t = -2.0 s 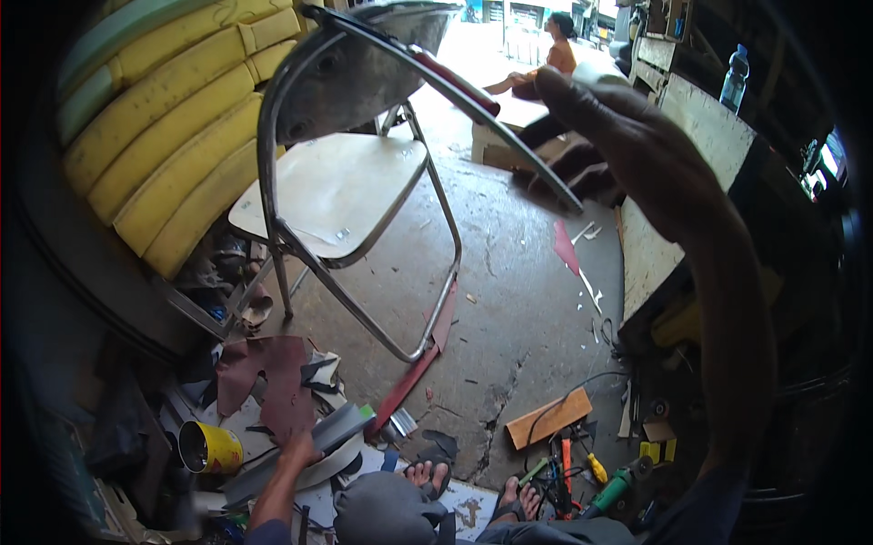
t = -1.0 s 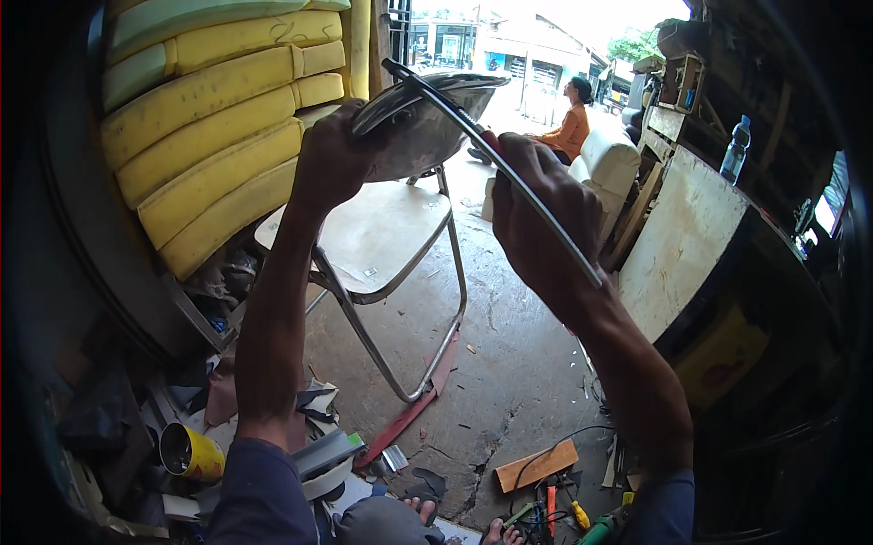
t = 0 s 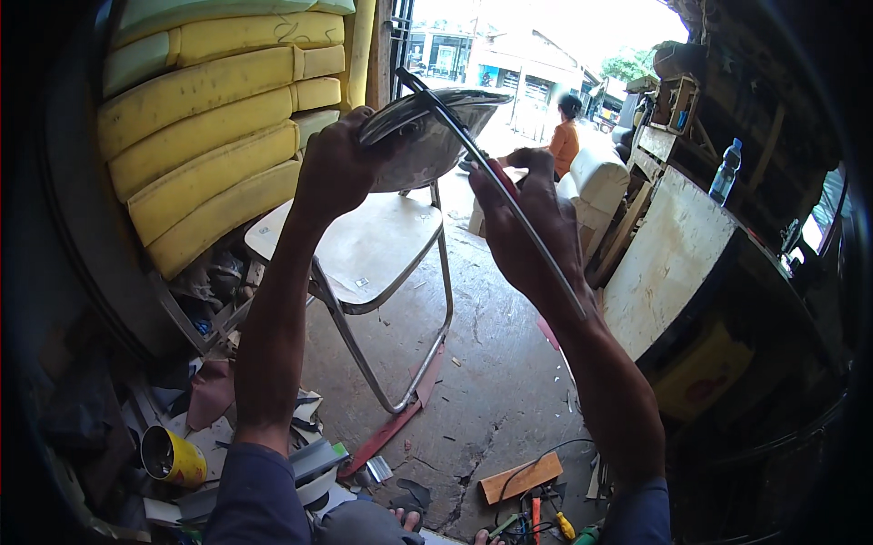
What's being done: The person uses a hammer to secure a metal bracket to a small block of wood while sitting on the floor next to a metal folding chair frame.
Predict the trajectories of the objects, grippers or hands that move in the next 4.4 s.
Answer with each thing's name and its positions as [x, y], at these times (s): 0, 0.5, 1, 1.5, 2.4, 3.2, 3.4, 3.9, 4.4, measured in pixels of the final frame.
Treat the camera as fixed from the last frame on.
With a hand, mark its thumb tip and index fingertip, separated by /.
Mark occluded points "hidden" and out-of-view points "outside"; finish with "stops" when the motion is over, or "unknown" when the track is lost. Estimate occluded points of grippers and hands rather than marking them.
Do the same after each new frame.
F-clamp with red handle: [484, 166] [487, 164] [493, 166] [500, 162] [480, 172] [465, 183] [465, 188] [475, 186] [486, 184]
left hand: [409, 138]/[387, 127] [413, 137]/[388, 132] [418, 134]/[392, 135] [418, 134]/[393, 134] [414, 65]/[412, 71] [411, 78]/[410, 74] stops
right hand: [492, 166]/[507, 180] [497, 170]/[517, 174] [509, 176]/[511, 194] [540, 160]/[507, 187] [449, 156]/[461, 107] [449, 137]/[462, 134] [456, 150]/[462, 157] [484, 165]/[478, 184] [497, 177]/[503, 201]

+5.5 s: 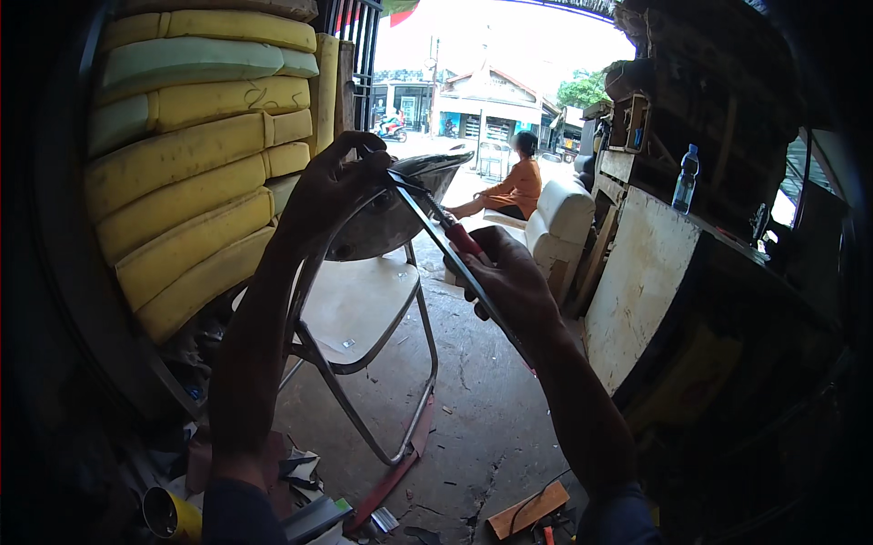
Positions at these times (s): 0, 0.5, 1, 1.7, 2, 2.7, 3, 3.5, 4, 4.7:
F-clamp with red handle: [452, 248] [451, 246] [453, 245] [454, 250] [454, 234] [509, 169] [498, 177] stops
left hand: [384, 154]/[388, 147] [382, 155]/[389, 154] [380, 151]/[393, 154] [387, 155]/[392, 155] [401, 140]/[402, 153] [456, 128]/[437, 152] [458, 134]/[437, 148] [465, 151]/[462, 152] [480, 152]/[462, 142] [467, 149]/[460, 141]
right hand: [456, 239]/[456, 251] [463, 220]/[444, 258] [473, 242]/[476, 250] [487, 252]/[485, 259] [427, 220]/[441, 196] [513, 162]/[516, 165] [513, 187]/[517, 172] [505, 213]/[516, 204] [507, 223]/[522, 207] [504, 212]/[521, 204]

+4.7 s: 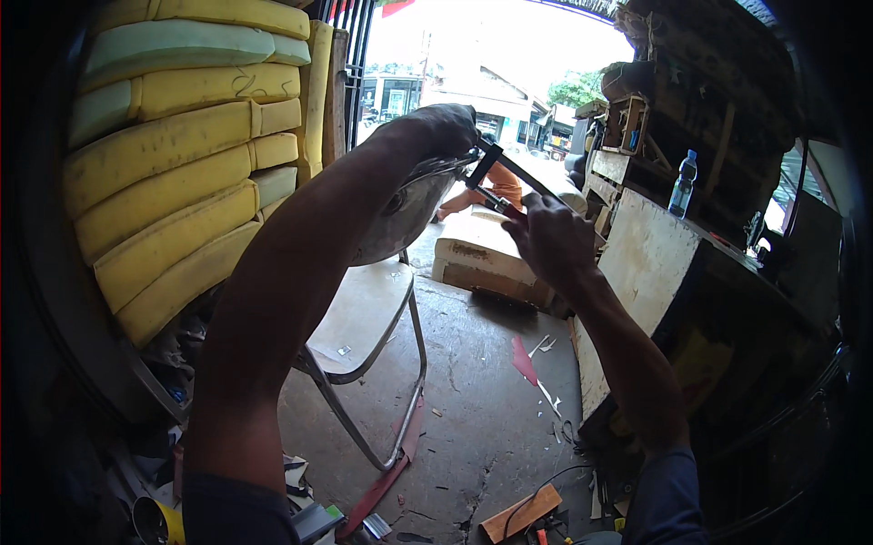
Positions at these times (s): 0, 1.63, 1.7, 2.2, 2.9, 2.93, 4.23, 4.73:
F-clamp with red handle: [506, 180] [496, 187] [495, 186] [570, 327] [520, 439] [519, 440] [628, 508] hidden
left hand: [473, 144]/[466, 136] [493, 135]/[491, 131] [495, 137]/[497, 135] [513, 109]/[518, 106] [513, 414]/[512, 420] [511, 413]/[511, 418] [512, 506]/[512, 495] [519, 533]/[520, 519]
right hand: [511, 213]/[530, 205] [510, 158]/[511, 154] [515, 166]/[515, 162] [591, 297]/[583, 302] [530, 463]/[515, 470] [531, 463]/[517, 470] [642, 494]/[635, 497] [504, 529]/[511, 514]

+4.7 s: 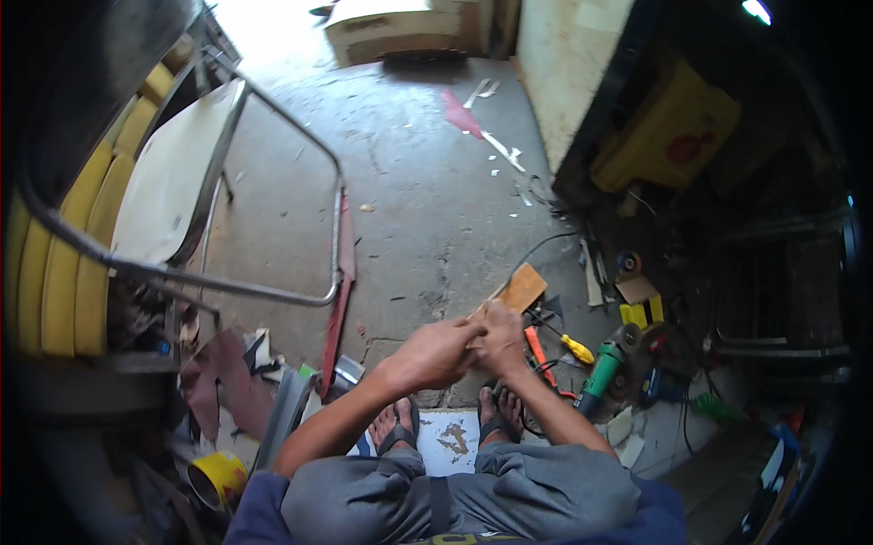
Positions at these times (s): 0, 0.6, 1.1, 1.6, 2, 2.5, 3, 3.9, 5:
small wooden block: [510, 300] [590, 262] stops
long red upholstery strip: [341, 297] [343, 288] [416, 358] [416, 176] [440, 103] stops
left hand: [478, 356]/[479, 333] [352, 329]/[343, 327] [396, 387]/[397, 380] [406, 175]/[403, 175] [385, 243]/[370, 238] [382, 251]/[384, 249] [376, 265]/[375, 262] [399, 285]/[393, 281] [445, 374]/[439, 371]
right hand: [482, 334]/[485, 313] [569, 312]/[570, 298] [532, 335]/[533, 325] [524, 350]/[523, 342] [507, 355]/[505, 347] [509, 365]/[508, 358] [501, 368]/[500, 361] stops

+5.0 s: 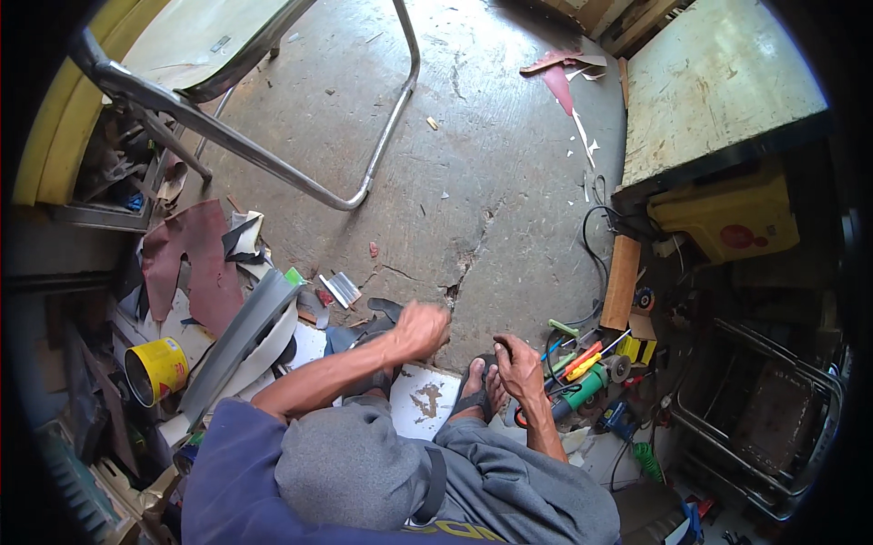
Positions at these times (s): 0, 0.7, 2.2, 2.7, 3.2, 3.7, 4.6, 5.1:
small wooden block: [621, 283] [621, 283] [587, 263] [444, 263] [451, 239] stops
silver metal bracket: [340, 289] [340, 289] [278, 275] [411, 254] [429, 270] [445, 255] [451, 254] [439, 250]
claw hammer with orange handle: [582, 358] [582, 358] [582, 358] [582, 358] [582, 358] [584, 353] [594, 313] [504, 286]
left hand: [441, 329]/[435, 323] [394, 207]/[399, 202] [277, 277]/[267, 278] [403, 272]/[404, 267] [414, 285]/[423, 261] [438, 274]/[442, 247] [442, 262]/[443, 243] [433, 279]/[442, 259]
right hand: [500, 346]/[499, 338] [499, 348]/[499, 340] [571, 271]/[603, 248] [432, 308]/[445, 273] [529, 337]/[531, 327] [564, 362]/[567, 365] [569, 332]/[571, 328] [496, 312]/[497, 312]

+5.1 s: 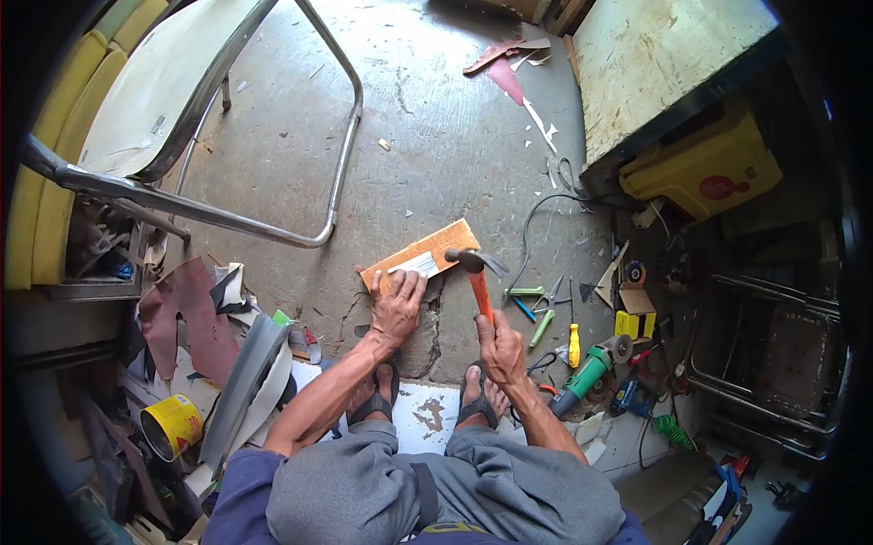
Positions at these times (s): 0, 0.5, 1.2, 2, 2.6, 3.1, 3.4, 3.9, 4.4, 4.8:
silver metal bracket: [416, 267] [416, 263] [409, 265] [412, 257] [418, 258] [409, 256] [406, 254] [405, 250] [410, 251] [398, 249]
claw hammer with orange handle: [480, 292] [454, 276] [442, 279] [472, 272] [466, 281] [470, 277] [441, 269] [446, 266] [457, 277] [459, 323]
left hand: [417, 296]/[421, 275] [418, 298]/[421, 271] [414, 306]/[415, 274] [413, 274]/[406, 256] [413, 278]/[407, 263] [404, 268]/[398, 251] [408, 278]/[405, 260] [404, 275]/[403, 257] [404, 275]/[403, 257] [390, 279]/[393, 253]
right hand: [480, 318]/[483, 317] [457, 296]/[470, 297] [440, 299]/[455, 298] [466, 297]/[475, 296] [465, 305]/[476, 310] [468, 302]/[475, 310] [447, 293]/[458, 292] [451, 291]/[464, 292] [455, 301]/[469, 306] [458, 340]/[466, 344]

